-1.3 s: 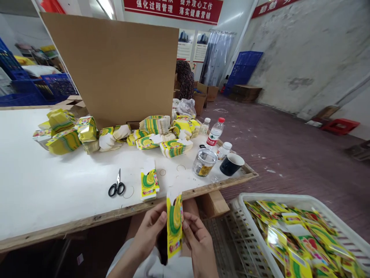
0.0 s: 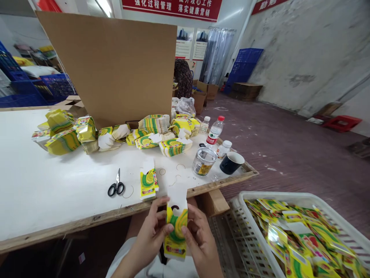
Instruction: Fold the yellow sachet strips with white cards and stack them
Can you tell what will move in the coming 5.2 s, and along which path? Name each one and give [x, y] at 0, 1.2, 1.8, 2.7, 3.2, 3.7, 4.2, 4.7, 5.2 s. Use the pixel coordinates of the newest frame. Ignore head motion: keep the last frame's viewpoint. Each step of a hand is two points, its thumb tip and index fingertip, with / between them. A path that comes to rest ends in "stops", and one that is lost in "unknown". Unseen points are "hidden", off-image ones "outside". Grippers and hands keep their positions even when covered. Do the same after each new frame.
yellow printed carton: [149, 180] [149, 180] [149, 180] [159, 192] [172, 231] [174, 227] [177, 230] [177, 237] [177, 234]
left hand: [174, 223]/[170, 202] [179, 232]/[181, 209] [181, 227]/[181, 207] [153, 213]/[164, 207] [168, 220]/[177, 208] [173, 214]/[180, 210] [176, 228]/[174, 205] [178, 233]/[179, 210] [178, 229]/[181, 208]
right hand: [184, 226]/[186, 207] [180, 224]/[182, 208] [184, 217]/[182, 206] [187, 212]/[181, 210] [179, 223]/[178, 218] [179, 224]/[177, 220] [186, 225]/[185, 208] [197, 220]/[190, 212] [182, 225]/[183, 209]

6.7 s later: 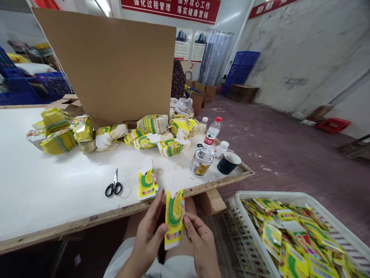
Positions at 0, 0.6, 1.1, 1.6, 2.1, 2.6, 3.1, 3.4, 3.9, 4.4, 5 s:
yellow printed carton: [174, 216] [174, 219] [177, 217] [176, 231] [180, 242] [177, 230] [178, 230] [178, 233] [304, 215] [313, 248] [313, 248]
yellow printed carton: [147, 180] [147, 180] [147, 180] [147, 180] [147, 180] [147, 180] [147, 180] [147, 180] [149, 182] [186, 205] [173, 225]
left hand: [168, 224]/[167, 197] [173, 214]/[178, 209] [173, 214]/[170, 202] [171, 231]/[171, 206] [177, 241]/[177, 208] [174, 228]/[176, 204] [178, 229]/[179, 204] [179, 229]/[178, 206] [149, 196]/[153, 185] [173, 239]/[186, 232] [172, 220]/[180, 211]
right hand: [184, 217]/[180, 214] [178, 221]/[177, 226] [179, 221]/[180, 223] [187, 226]/[185, 207] [193, 219]/[192, 216] [182, 219]/[184, 205] [180, 219]/[181, 202] [184, 215]/[182, 206] [244, 219]/[244, 216] [188, 215]/[183, 213] [180, 226]/[178, 219]

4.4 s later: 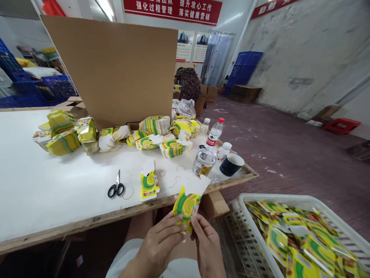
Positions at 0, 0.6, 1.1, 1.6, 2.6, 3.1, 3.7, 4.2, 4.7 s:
yellow printed carton: [187, 206] [174, 226] [179, 226] [181, 244] [179, 235] [300, 235] [310, 248] stops
yellow printed carton: [149, 183] [149, 183] [149, 183] [149, 183] [149, 183] [150, 183] [149, 185] [149, 194] [164, 210]
left hand: [174, 241]/[187, 233] [173, 221]/[181, 212] [176, 222]/[172, 199] [181, 242]/[180, 205] [183, 232]/[182, 209] [151, 199]/[151, 182] [146, 199]/[150, 190] [148, 206]/[152, 196] [149, 227]/[161, 220]
right hand: [189, 216]/[184, 214] [181, 227]/[179, 220] [186, 225]/[190, 208] [192, 222]/[190, 213] [185, 220]/[182, 206] [254, 227]/[257, 224] [190, 218]/[186, 218] [185, 219]/[181, 218] [181, 219]/[175, 215]

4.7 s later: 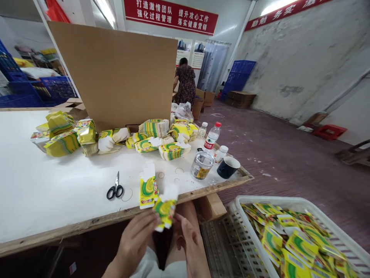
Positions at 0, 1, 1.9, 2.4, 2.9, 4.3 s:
yellow printed carton: [165, 210] [170, 232] [177, 230] [180, 247] [176, 239] hidden
yellow printed carton: [149, 189] [149, 189] [149, 189] [149, 189] [149, 189] [165, 204]
left hand: [149, 228]/[162, 221] [166, 229]/[177, 215] [172, 224]/[169, 200] [176, 244]/[179, 211] [174, 235]/[179, 211] [153, 222]/[165, 215]
right hand: [181, 219]/[175, 216] [177, 229]/[178, 229] [183, 228]/[185, 211] [191, 224]/[189, 217] [179, 226]/[180, 212] [185, 217]/[178, 216]

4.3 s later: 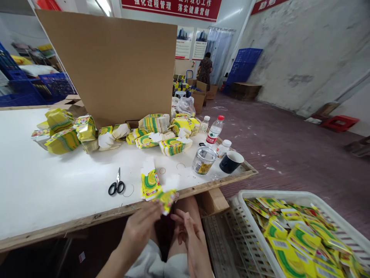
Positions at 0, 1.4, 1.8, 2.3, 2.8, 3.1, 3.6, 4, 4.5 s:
yellow printed carton: [166, 200] [163, 241] [165, 229] [177, 220] [179, 240] [179, 246] [179, 234] [179, 235] [186, 232]
left hand: [154, 218]/[166, 211] [166, 213]/[174, 227] [170, 212]/[173, 218] [178, 222]/[171, 201] [177, 242]/[176, 208] [180, 250]/[180, 223] [179, 234]/[179, 208] [180, 235]/[180, 207] [184, 227]/[182, 201]
right hand: [186, 213]/[179, 212] [180, 225]/[177, 220] [174, 228]/[176, 212] [181, 222]/[179, 220] [188, 227]/[183, 221] [190, 223]/[183, 229] [186, 224]/[183, 209] [181, 223]/[184, 208] [198, 218]/[201, 209]

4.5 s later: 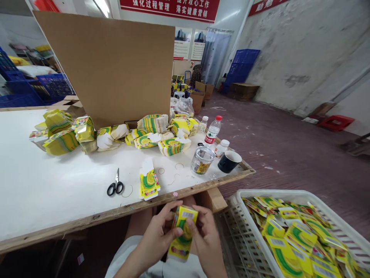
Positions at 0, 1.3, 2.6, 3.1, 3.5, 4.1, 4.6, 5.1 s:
yellow printed carton: [149, 181] [173, 225] [174, 235] [178, 241] [176, 229] [177, 232] [188, 215] hidden
left hand: [181, 226]/[180, 200] [169, 219]/[178, 210] [171, 237]/[172, 212] [175, 246]/[176, 205] [173, 234]/[176, 206] [176, 237]/[178, 207] [168, 217]/[170, 195] [144, 193]/[150, 189]
right hand: [195, 217]/[199, 208] [180, 221]/[176, 218] [182, 230]/[184, 206] [189, 219]/[189, 202] [184, 222]/[182, 206] [180, 224]/[182, 208] [210, 215]/[213, 210] [209, 214]/[204, 211]

